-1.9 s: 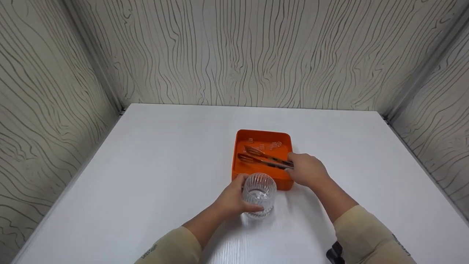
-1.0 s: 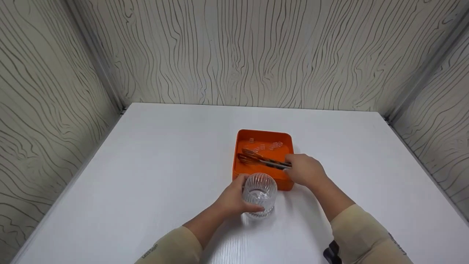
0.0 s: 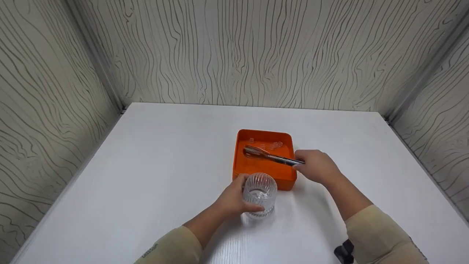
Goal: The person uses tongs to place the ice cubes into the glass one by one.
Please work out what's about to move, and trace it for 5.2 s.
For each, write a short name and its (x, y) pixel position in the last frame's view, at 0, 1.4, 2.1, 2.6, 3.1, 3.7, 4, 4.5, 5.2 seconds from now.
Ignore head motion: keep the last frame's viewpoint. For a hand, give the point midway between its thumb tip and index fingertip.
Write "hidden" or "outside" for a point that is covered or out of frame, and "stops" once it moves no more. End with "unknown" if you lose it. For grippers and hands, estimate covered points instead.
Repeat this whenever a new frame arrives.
metal tongs with black grips: (276, 158) (300, 173) (299, 181) (299, 177) (301, 172) (301, 156) (298, 151) (294, 151) (291, 152)
clear ice cube: (248, 151) (262, 170) (261, 179) hidden hidden hidden hidden hidden hidden
right hand: (301, 173) (332, 187) (331, 193) (330, 190) (330, 185) (327, 171) (323, 168) (314, 167) (311, 167)

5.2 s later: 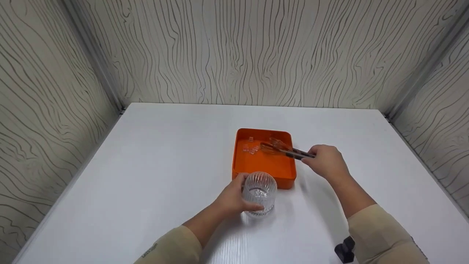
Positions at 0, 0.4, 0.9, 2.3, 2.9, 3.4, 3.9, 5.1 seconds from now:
metal tongs with black grips: (290, 151) (291, 152) (292, 153) (289, 151) (281, 150) (279, 153) (281, 153) (300, 154)
right hand: (310, 166) (312, 166) (314, 167) (310, 165) (300, 164) (298, 166) (301, 166) (329, 168)

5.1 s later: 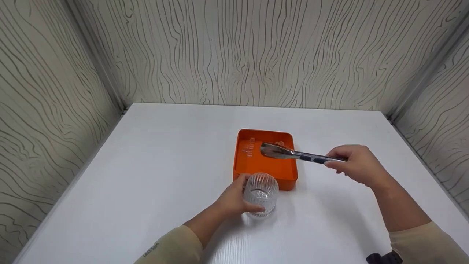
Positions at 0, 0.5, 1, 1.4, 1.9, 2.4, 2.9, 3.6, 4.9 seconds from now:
metal tongs with black grips: (302, 155) (305, 171) (304, 182) (303, 182) (303, 178) (299, 164) (297, 156) (287, 155) (273, 159)
clear ice cube: (265, 150) (264, 169) (263, 184) (262, 185) hidden hidden hidden hidden hidden
right hand: (331, 170) (336, 182) (335, 190) (333, 191) (332, 188) (327, 178) (323, 170) (309, 168) (294, 172)

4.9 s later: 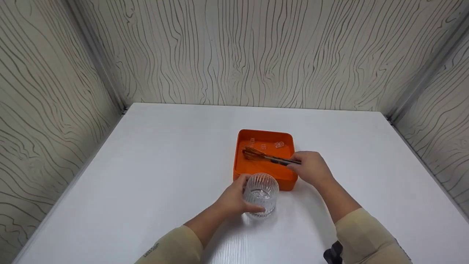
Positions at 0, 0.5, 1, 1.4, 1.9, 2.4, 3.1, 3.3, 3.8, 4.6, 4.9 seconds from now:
metal tongs with black grips: (273, 159) (277, 158) (285, 156) (294, 158) (305, 168) (302, 179) (302, 172) (304, 167) (304, 155) (294, 150) (291, 150)
clear ice cube: (248, 153) (250, 152) (254, 150) (258, 152) (265, 165) (263, 178) hidden hidden hidden hidden hidden
right hand: (294, 173) (298, 172) (308, 168) (320, 170) (333, 179) (332, 189) (332, 186) (335, 183) (333, 173) (319, 167) (313, 167)

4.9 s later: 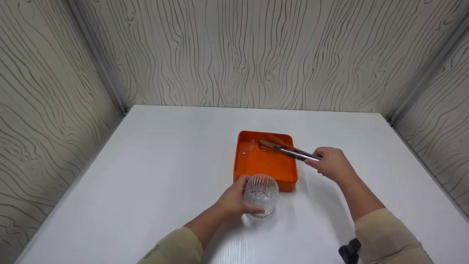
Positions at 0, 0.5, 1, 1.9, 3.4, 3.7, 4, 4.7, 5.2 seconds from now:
metal tongs with black grips: (291, 151) (286, 154) (285, 153) (286, 156) (308, 169) (307, 176) (304, 181) (304, 182) (303, 172)
clear ice cube: (264, 148) (264, 148) (264, 148) (264, 148) (268, 164) (267, 174) (264, 180) (264, 181) hidden
right hand: (313, 168) (307, 170) (305, 169) (306, 171) (339, 183) (340, 189) (336, 192) (336, 194) (333, 187)

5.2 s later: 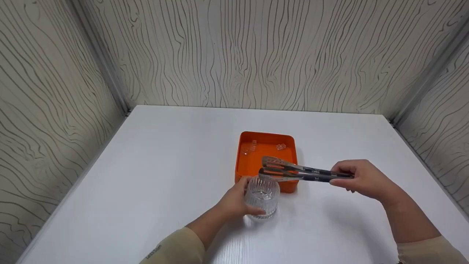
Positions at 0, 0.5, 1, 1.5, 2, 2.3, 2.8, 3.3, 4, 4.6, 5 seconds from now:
metal tongs with black grips: (305, 173) (296, 162) (281, 157) (274, 157) (270, 158) (270, 159) (273, 158) (286, 154) (304, 162) (308, 178) (307, 182)
clear ice cube: (246, 153) (246, 153) (246, 153) (246, 153) (246, 153) (245, 153) (246, 151) (254, 147) (266, 156) (268, 176) (267, 182)
right hand: (335, 188) (321, 178) (304, 174) (294, 174) (291, 174) (290, 175) (295, 173) (309, 169) (333, 177) (341, 190) (339, 193)

